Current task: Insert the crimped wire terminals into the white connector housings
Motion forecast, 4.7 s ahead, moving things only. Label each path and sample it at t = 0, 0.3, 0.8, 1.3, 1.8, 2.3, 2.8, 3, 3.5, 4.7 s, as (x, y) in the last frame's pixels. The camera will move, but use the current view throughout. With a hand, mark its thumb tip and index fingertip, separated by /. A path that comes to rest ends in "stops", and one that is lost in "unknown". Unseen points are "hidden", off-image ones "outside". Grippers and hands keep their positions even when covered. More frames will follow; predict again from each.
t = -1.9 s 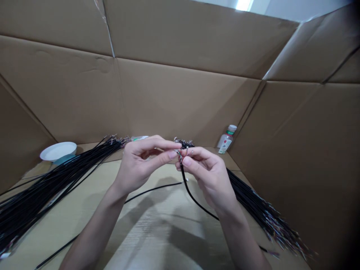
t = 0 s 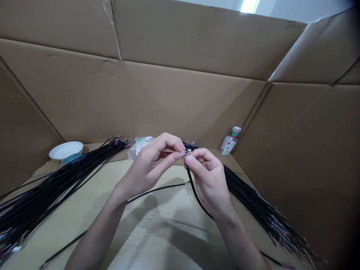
black cable with crimped wires: (202, 207) (205, 206) (208, 206) (202, 197) (207, 206) (200, 189) (240, 215) (245, 217) (246, 216) (209, 205)
white connector housing: (183, 153) (186, 152) (187, 153) (182, 155) (186, 158) (187, 158) (192, 158) (192, 156) (193, 156) (184, 156)
left hand: (180, 155)/(183, 155) (187, 153)/(182, 142) (189, 152)/(184, 141) (185, 157)/(179, 144) (187, 161)/(181, 149) (190, 162)/(180, 150) (194, 158)/(181, 151) (195, 157)/(180, 150) (195, 156)/(181, 153) (181, 156)/(191, 152)
right hand: (185, 157)/(189, 159) (193, 155)/(206, 156) (194, 159)/(213, 158) (190, 163)/(205, 149) (191, 161)/(210, 146) (192, 162)/(216, 158) (197, 161)/(223, 170) (194, 163)/(217, 170) (198, 162)/(223, 171) (192, 155)/(201, 144)

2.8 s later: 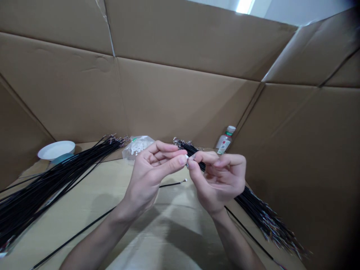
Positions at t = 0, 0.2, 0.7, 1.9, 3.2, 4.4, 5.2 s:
black cable with crimped wires: (232, 214) (237, 215) (237, 214) (202, 204) (196, 212) (198, 208) (199, 203)
white connector housing: (186, 157) (186, 155) (187, 155) (178, 156) hidden (180, 161) (182, 162)
left hand: (188, 158)/(175, 151) (189, 156)/(175, 149) (189, 156)/(176, 153) (176, 156)/(185, 152) (175, 159)/(172, 168) (182, 155)/(181, 158) (186, 156)/(179, 155)
right hand: (191, 161)/(216, 169) (189, 163)/(211, 170) (192, 162)/(216, 170) (186, 154)/(195, 144) (176, 166)/(196, 150) (187, 158)/(202, 147) (190, 164)/(213, 162)

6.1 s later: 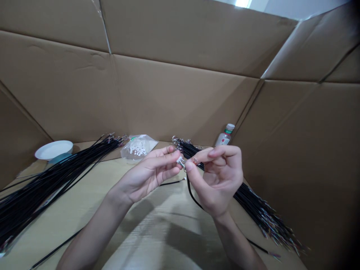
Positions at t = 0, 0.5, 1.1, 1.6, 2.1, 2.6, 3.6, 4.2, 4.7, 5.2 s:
black cable with crimped wires: (197, 203) (246, 235) (199, 201) (247, 235) (243, 232) (246, 235) (202, 188) (200, 177) (201, 203) (198, 192)
white connector housing: (179, 160) (181, 161) (174, 152) (169, 153) (167, 156) (167, 153) (183, 153) (182, 150) (179, 155) (176, 151)
left hand: (180, 157)/(177, 150) (185, 154)/(168, 147) (176, 150)/(159, 137) (173, 154)/(170, 135) (167, 155)/(181, 157) (169, 154)/(180, 153) (186, 154)/(174, 132) (181, 153)/(178, 140) (176, 158)/(181, 157) (177, 156)/(184, 146)
right hand: (188, 163)/(210, 158) (186, 163)/(204, 158) (178, 158)/(187, 149) (179, 155)/(179, 157) (174, 157)/(175, 158) (177, 156)/(177, 158) (190, 156)/(192, 163) (193, 156)/(195, 159) (186, 157)/(189, 163) (186, 152)/(186, 153)

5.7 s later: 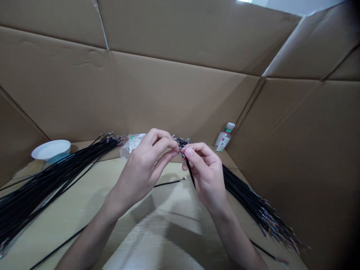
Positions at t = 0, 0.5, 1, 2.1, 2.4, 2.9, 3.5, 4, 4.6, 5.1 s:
black cable with crimped wires: (194, 184) (195, 174) (201, 199) (210, 188) (214, 194) (210, 200) (212, 201) (207, 204) stops
white connector housing: (180, 147) (182, 144) (181, 149) (184, 154) (184, 154) (185, 152) hidden hidden (179, 156) (179, 153)
left hand: (174, 151)/(180, 153) (183, 153)/(185, 150) (180, 144)/(174, 145) (185, 153)/(167, 145) (186, 153)/(167, 146) (185, 151)/(166, 149) (183, 158)/(190, 157) (174, 161)/(182, 159) (175, 156)/(181, 154) (179, 155)/(181, 150)
right hand: (185, 149)/(185, 151) (194, 145)/(195, 147) (185, 152)/(188, 156) (189, 159)/(192, 164) (188, 159)/(191, 165) (189, 154)/(190, 160) (190, 156)/(192, 162) (182, 158)/(184, 163) (187, 156)/(186, 160) (188, 156)/(188, 161)

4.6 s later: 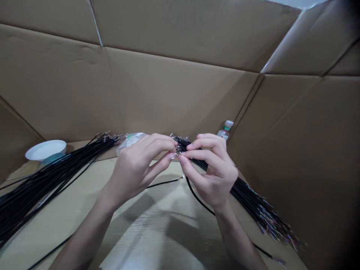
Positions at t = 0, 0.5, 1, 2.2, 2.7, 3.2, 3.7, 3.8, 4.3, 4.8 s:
black cable with crimped wires: (202, 204) (202, 204) (204, 203) (231, 217) (229, 204) (253, 243) (189, 184) (198, 204) (198, 205) (201, 207)
left hand: (171, 156)/(177, 153) (176, 154)/(177, 149) (176, 152)/(179, 153) (172, 156)/(175, 160) (173, 156)/(179, 163) (166, 149)/(173, 150) (169, 152)/(170, 154) (169, 151)/(170, 153) (173, 149)/(171, 155) (174, 155)/(171, 150)
right hand: (183, 155)/(181, 160) (184, 155)/(183, 160) (186, 156)/(186, 162) (184, 154)/(182, 159) (185, 153)/(181, 158) (176, 156)/(175, 159) (175, 157)/(174, 158) (176, 156)/(174, 157) (178, 156)/(175, 158) (180, 163)/(179, 169)

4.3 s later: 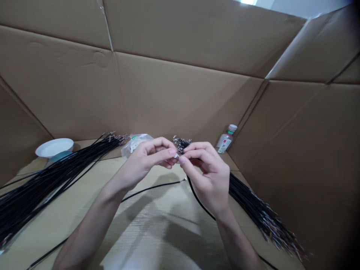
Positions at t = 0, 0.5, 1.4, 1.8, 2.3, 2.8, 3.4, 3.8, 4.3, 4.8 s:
black cable with crimped wires: (202, 206) (205, 209) (256, 247) (237, 221) (202, 208) (238, 230) (197, 201) (198, 199) (196, 207) (193, 204)
white connector housing: (176, 156) (177, 160) (180, 158) (179, 160) (173, 156) (177, 160) (168, 152) (170, 156) (166, 157) hidden
left hand: (178, 151)/(176, 157) (179, 157)/(177, 152) (183, 156)/(171, 150) (182, 158)/(168, 155) (177, 153)/(164, 142) (180, 158)/(165, 147) (171, 150)/(159, 139) (173, 153)/(163, 140) (169, 151)/(170, 150) (173, 155)/(173, 157)
right hand: (183, 158)/(180, 160) (185, 165)/(184, 170) (187, 158)/(184, 165) (186, 160)/(180, 167) (185, 161)/(183, 158) (186, 162)/(179, 167) (181, 159)/(181, 154) (180, 160)/(181, 166) (175, 161)/(176, 168) (175, 158)/(174, 162)

